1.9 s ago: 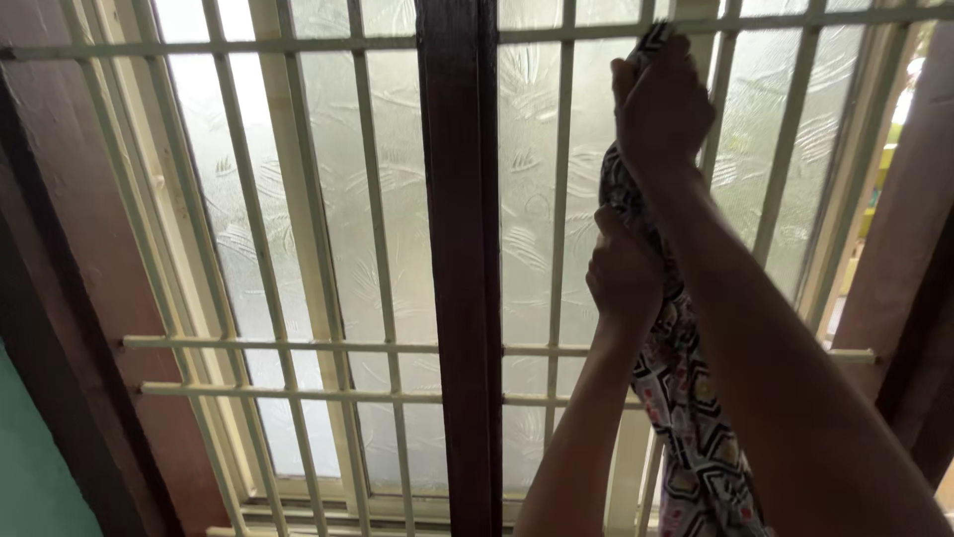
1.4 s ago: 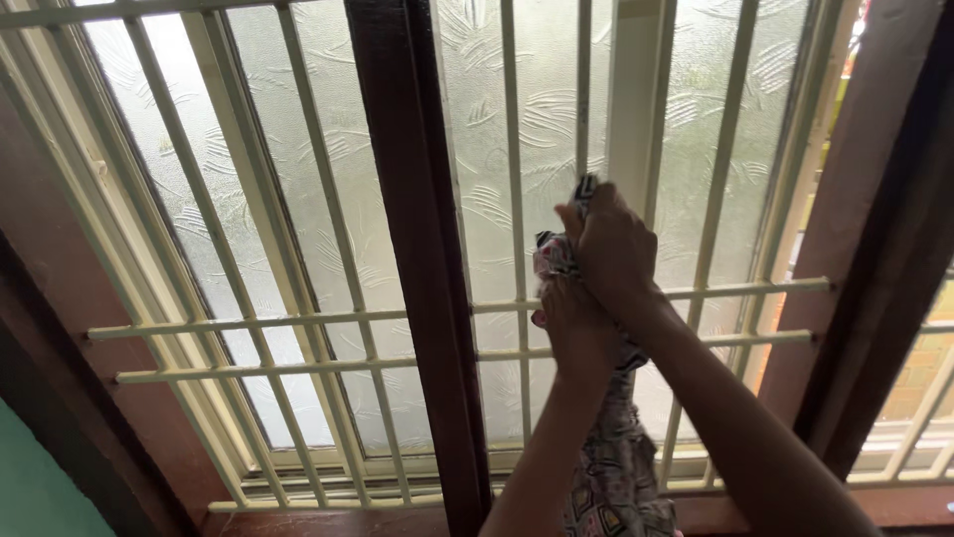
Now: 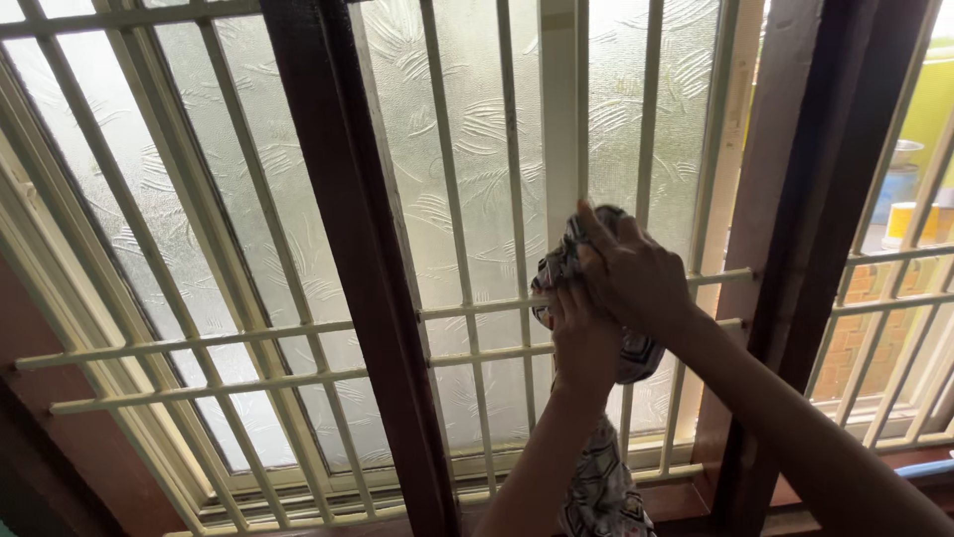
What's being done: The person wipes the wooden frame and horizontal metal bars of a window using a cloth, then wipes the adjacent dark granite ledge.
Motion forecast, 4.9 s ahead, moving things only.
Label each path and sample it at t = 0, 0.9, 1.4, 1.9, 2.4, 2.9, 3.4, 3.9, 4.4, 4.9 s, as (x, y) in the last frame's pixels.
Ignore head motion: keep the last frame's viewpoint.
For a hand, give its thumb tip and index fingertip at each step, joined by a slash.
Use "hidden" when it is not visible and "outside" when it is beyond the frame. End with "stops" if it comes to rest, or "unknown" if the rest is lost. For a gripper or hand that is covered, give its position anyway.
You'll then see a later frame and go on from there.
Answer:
patterned cloth: (614, 365) (674, 316) (710, 313) (731, 277) (686, 338) (720, 341) (681, 391) (713, 412) (663, 397) (655, 420)
left hand: (616, 308)/(591, 274) (653, 265)/(620, 250) (690, 288)/(667, 258) (745, 170)/(677, 158) (716, 267)/(674, 244) (689, 258)/(675, 220) (690, 303)/(688, 260) (671, 356)/(663, 300) (645, 325)/(611, 293) (638, 340)/(628, 319)
right hand: (585, 246)/(584, 196) (625, 136)/(669, 109) (686, 170)/(692, 185) (707, 25)/outside (689, 178)/(727, 165) (754, 215)/(782, 191) (715, 299)/(720, 248) (718, 321)/(752, 309) (662, 317)/(704, 296) (678, 308)/(722, 310)

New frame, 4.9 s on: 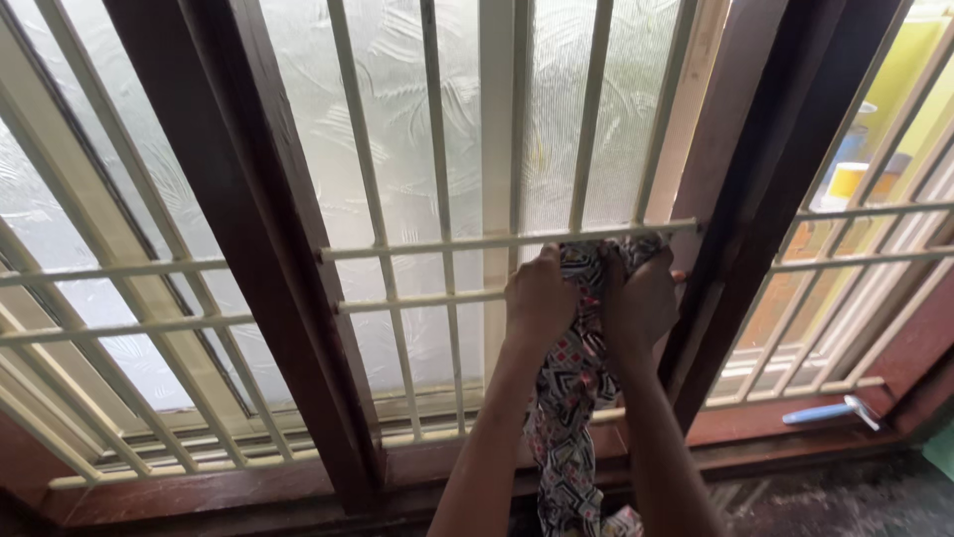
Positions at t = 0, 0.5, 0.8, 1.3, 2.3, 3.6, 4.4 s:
patterned cloth: (574, 365) (604, 399) (605, 398) (593, 419) (521, 373) (485, 377) (449, 388)
left hand: (564, 283)/(556, 260) (599, 282)/(597, 241) (609, 287)/(602, 251) (604, 275)/(594, 252) (549, 278)/(539, 269) (490, 343)/(484, 317) (432, 308)/(430, 304)
right hand: (607, 250)/(654, 252) (630, 258)/(658, 225) (627, 275)/(630, 247) (628, 286)/(642, 255) (573, 284)/(580, 256) (512, 327)/(521, 291) (461, 304)/(470, 294)

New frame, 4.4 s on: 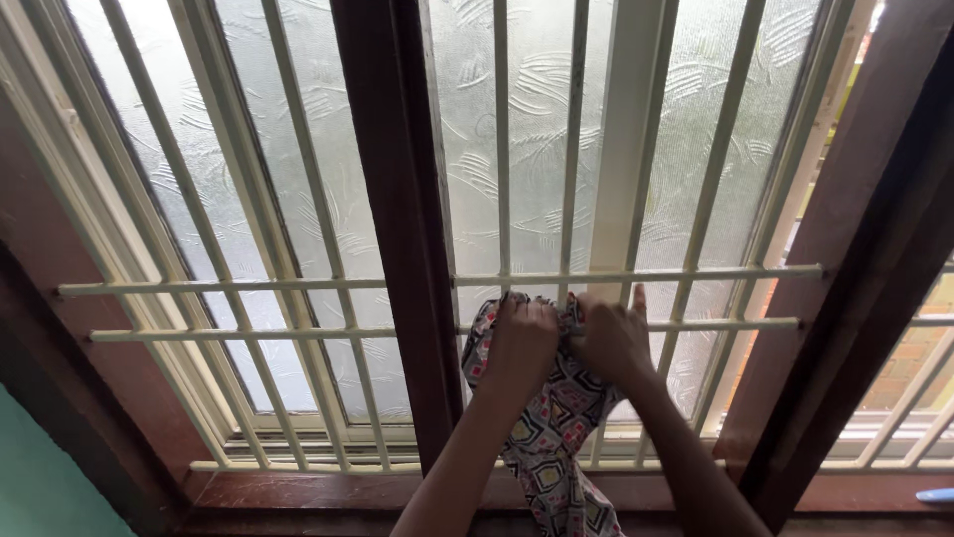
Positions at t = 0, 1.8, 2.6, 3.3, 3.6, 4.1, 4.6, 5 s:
patterned cloth: (555, 406) (532, 391) (518, 398) (500, 400) (493, 396) (505, 458) (516, 416) (518, 417)
left hand: (545, 328)/(543, 324) (526, 386)/(504, 357) (493, 345)/(505, 326) (507, 405)/(511, 386) (502, 397)/(498, 383) (508, 459)/(503, 453) (534, 401)/(550, 386) (540, 412)/(561, 402)
right hand: (573, 327)/(580, 319) (541, 362)/(571, 324) (499, 300)/(521, 284) (511, 368)/(535, 334) (506, 357)/(521, 330) (514, 429)/(532, 413) (554, 348)/(568, 336) (550, 377)/(563, 364)

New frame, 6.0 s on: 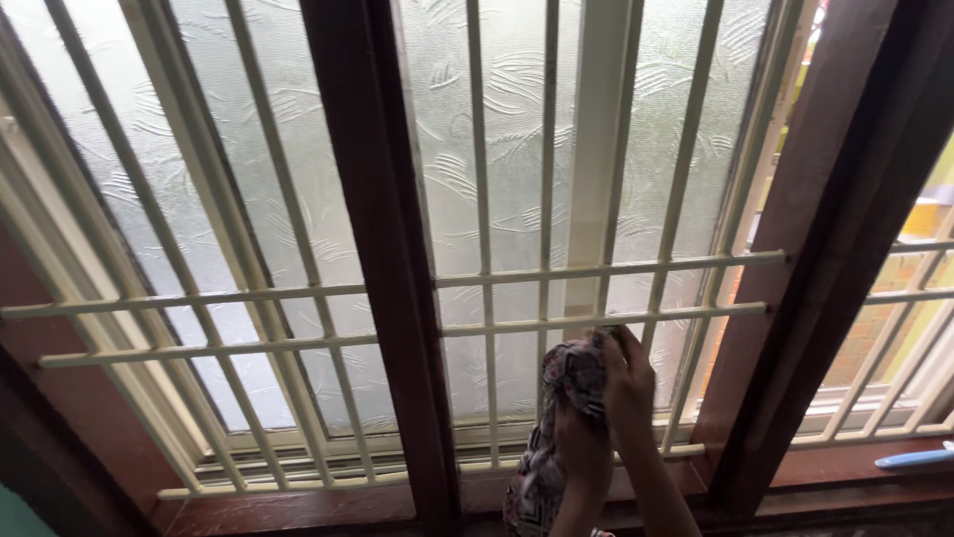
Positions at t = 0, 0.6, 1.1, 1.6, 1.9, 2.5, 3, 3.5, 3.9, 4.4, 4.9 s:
patterned cloth: (552, 433) (549, 447) (542, 478) (563, 473) (607, 416) (611, 437) (637, 408) (622, 431) (606, 493) (665, 426) (638, 499)
left hand: (603, 404)/(572, 385) (592, 443)/(578, 435) (583, 462)/(570, 434) (589, 459)/(578, 449) (647, 394)/(636, 397) (628, 441)/(619, 436) (652, 378)/(618, 328) (636, 358)/(624, 338) (619, 459)/(611, 451) (694, 328)/(683, 323) (679, 409)/(674, 411)
right hand: (610, 342)/(603, 329) (581, 377)/(599, 365) (576, 436)/(598, 425) (597, 433)/(617, 436) (646, 333)/(670, 330) (645, 378)/(657, 377) (689, 357)/(677, 337) (632, 377)/(649, 359) (627, 467)/(640, 445) (728, 335)/(736, 333) (689, 418)/(690, 405)

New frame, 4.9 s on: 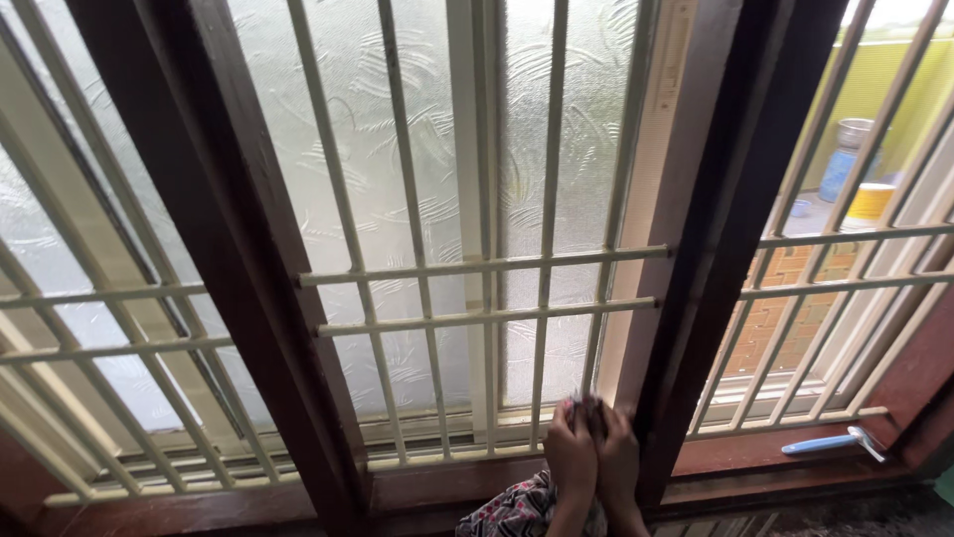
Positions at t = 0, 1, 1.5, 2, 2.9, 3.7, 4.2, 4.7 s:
patterned cloth: (537, 492) (381, 465) (392, 481) (397, 489) (395, 515) (413, 493) (415, 511) (411, 492)
left hand: (579, 402)/(578, 403) (363, 343)/(347, 347) (377, 410)/(373, 406) (396, 478)/(385, 471) (394, 519)/(388, 499) (409, 455)/(396, 431) (400, 460)/(399, 450) (400, 453)/(395, 432)
right hand: (591, 410)/(596, 397) (383, 357)/(400, 335) (396, 418)/(407, 396) (402, 479)/(409, 450) (409, 505)/(407, 477) (420, 458)/(419, 446) stops

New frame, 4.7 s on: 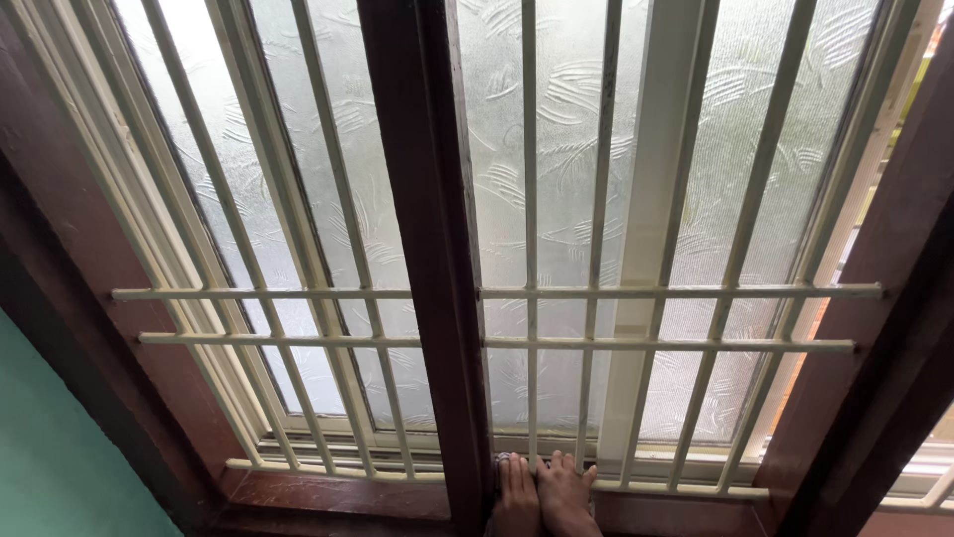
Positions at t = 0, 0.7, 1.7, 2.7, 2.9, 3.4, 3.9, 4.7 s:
patterned cloth: (534, 510) outside outside outside outside outside outside (683, 534)
left hand: (526, 469)/(521, 446) (524, 466)/(514, 440) (602, 534)/(586, 492) (614, 480)/(612, 456) (614, 511)/(610, 477) outside/(597, 518) (696, 500)/(695, 494) (714, 518)/(706, 473)
right hand: (541, 476)/(539, 457) (548, 473)/(546, 475) (634, 532)/(655, 515) (638, 484)/(629, 464) (650, 517)/(642, 490) outside (762, 532)/(771, 503) (756, 536)/(758, 489)

